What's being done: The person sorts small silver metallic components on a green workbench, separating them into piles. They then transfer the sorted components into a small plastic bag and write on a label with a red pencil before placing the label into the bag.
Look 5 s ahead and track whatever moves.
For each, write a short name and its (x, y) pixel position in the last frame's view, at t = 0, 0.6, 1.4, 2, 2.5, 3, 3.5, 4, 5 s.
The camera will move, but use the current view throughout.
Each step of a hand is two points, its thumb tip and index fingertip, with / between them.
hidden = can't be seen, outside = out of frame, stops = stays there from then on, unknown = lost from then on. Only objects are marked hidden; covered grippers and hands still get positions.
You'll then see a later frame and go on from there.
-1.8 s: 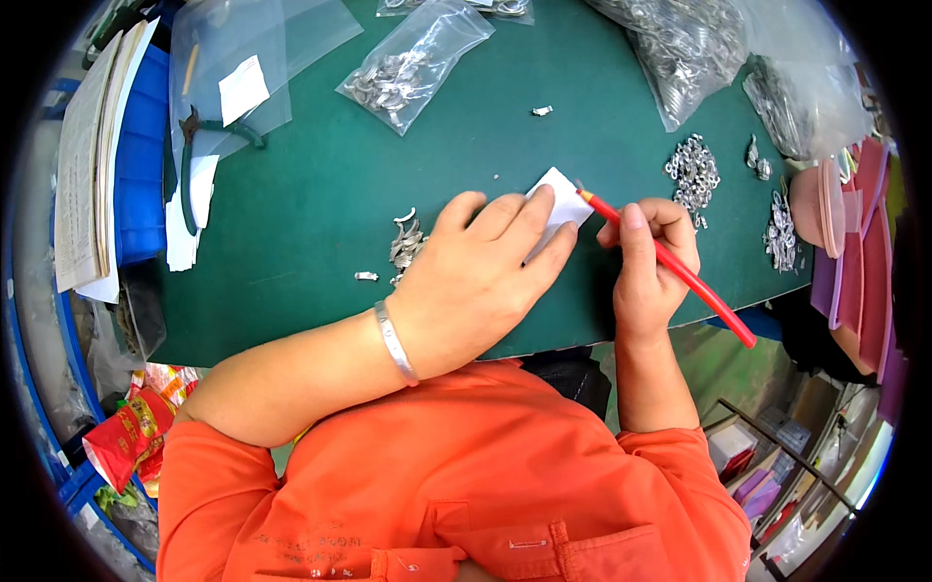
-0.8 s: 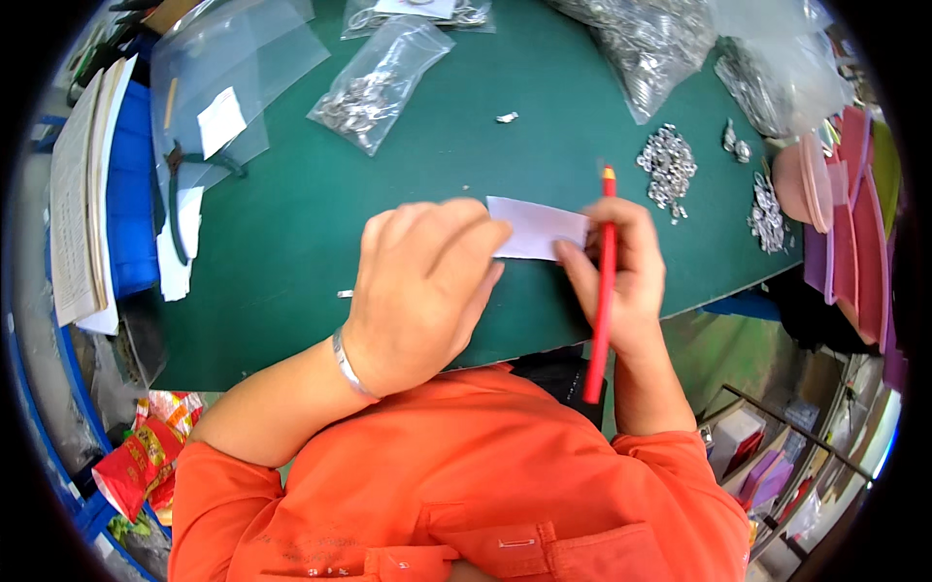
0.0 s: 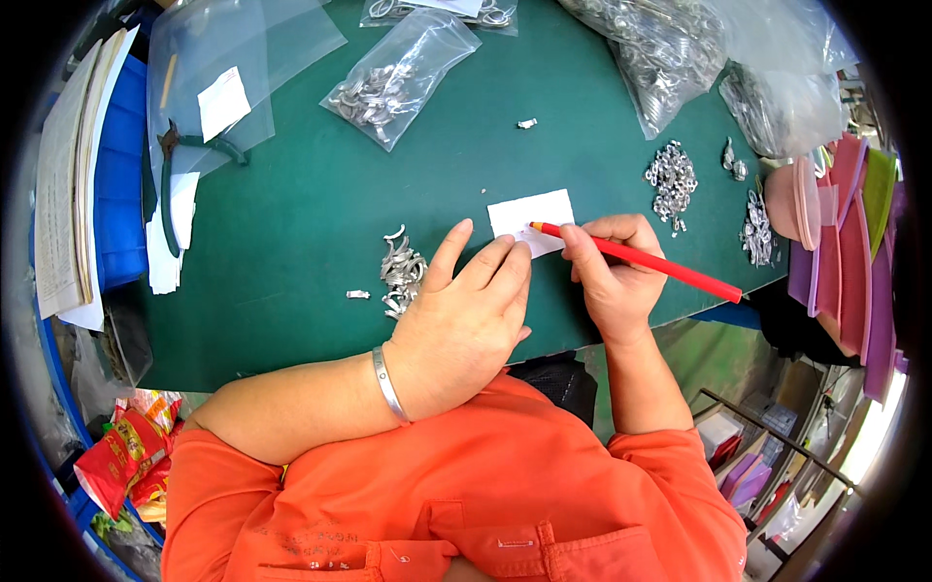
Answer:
red pencil: (636, 258) (637, 262) (485, 236) (170, 233) (178, 224) (163, 238) (156, 235) (157, 243) (157, 243)
white paper label with red writing: (530, 221) (530, 221) (554, 220) (554, 220) (554, 220) (558, 214) (547, 218) outside outside
small zip bag of silver parts: (398, 79) (398, 79) (398, 79) (398, 79) (398, 79) (398, 79) (398, 79) (426, 77) (412, 86)
left hand: (511, 333)/(526, 268) (511, 334)/(525, 268) (488, 204)/(479, 176) (181, 209)/(174, 191) (184, 209)/(171, 185) (173, 207)/(156, 182) (166, 202)/(151, 181) (384, 42)/(423, 11) outside
right hand: (562, 230)/(583, 236) (562, 231)/(581, 247) (504, 247)/(486, 166) (512, 49)/(511, 47) (537, 107)/(531, 90) (577, 222)/(563, 187) (572, 230)/(562, 202) (525, 1)/outside (466, 9)/outside

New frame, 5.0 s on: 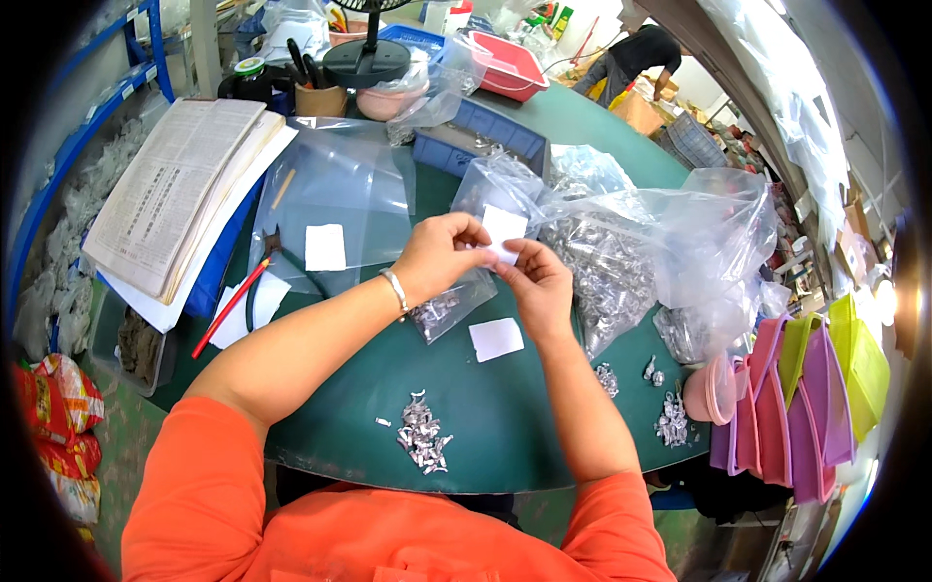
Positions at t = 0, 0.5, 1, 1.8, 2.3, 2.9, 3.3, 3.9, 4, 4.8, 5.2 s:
white paper label with red writing: (502, 231) (492, 244) (502, 253) hidden hidden (415, 332) (426, 285) stops
small zip bag of silver parts: (451, 304) (451, 304) (444, 299) (459, 292) (445, 329) (414, 334) (418, 299) (426, 298) stops
left hand: (489, 253)/(480, 243) (482, 275)/(489, 271) (464, 269)/(473, 260) (448, 285)/(444, 279) (428, 320)/(431, 310) (411, 298)/(401, 299) (386, 281)/(377, 257) (414, 298)/(408, 272) (417, 299)/(411, 273) (422, 302)/(419, 280) (423, 302)/(419, 281)
right hand: (495, 264)/(501, 245) (505, 268)/(509, 262) (512, 258)/(512, 258) (474, 288)/(476, 272) (481, 320)/(479, 313) (429, 304)/(433, 298) (497, 15)/outside outside outside outside unknown

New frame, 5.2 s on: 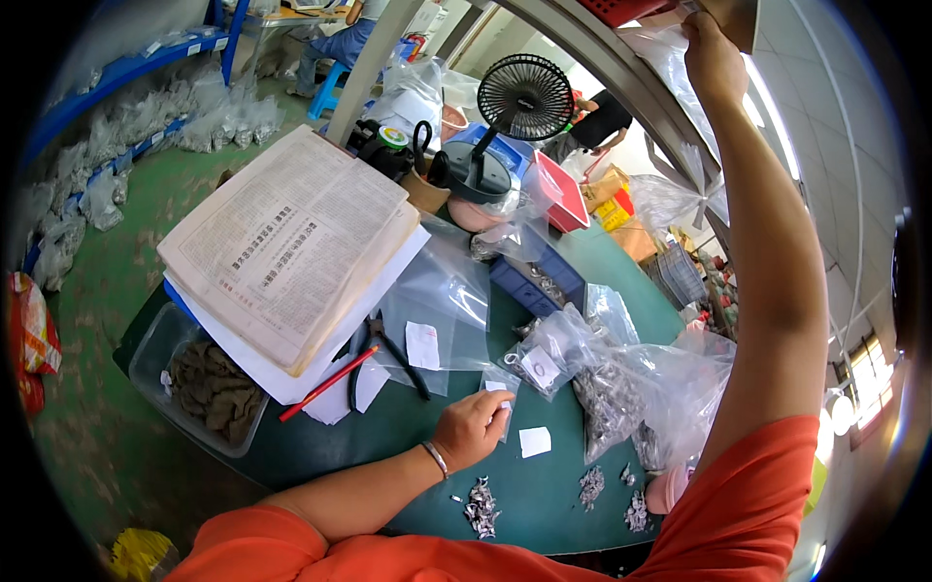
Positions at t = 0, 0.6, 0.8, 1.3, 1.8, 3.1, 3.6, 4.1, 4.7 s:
empty clear zip bag: (673, 17) (528, 448) (520, 466) (451, 513) (435, 531) (443, 496) (415, 516) (420, 517) (436, 522)
pile of curved silver metal parts: (481, 508) (481, 508) (481, 508) (481, 508) (481, 508) (481, 508) (478, 504) (477, 469) (488, 480)
left hand: (506, 409)/(510, 395) (497, 444)/(506, 439) (476, 475)/(480, 466) (477, 522)/(483, 519) (444, 547)/(425, 550) (442, 540)/(446, 527) (430, 527)/(447, 489) (437, 524)/(447, 490) (451, 531)/(464, 497)
right hand: (685, 25)/(687, 17) (567, 432)/(566, 430) (555, 453)/(560, 447) (482, 522)/(500, 510) (438, 555)/(441, 551) (461, 507)/(461, 494) (464, 531)/(476, 492) (491, 504)/(485, 489) (527, 501)/(527, 492)

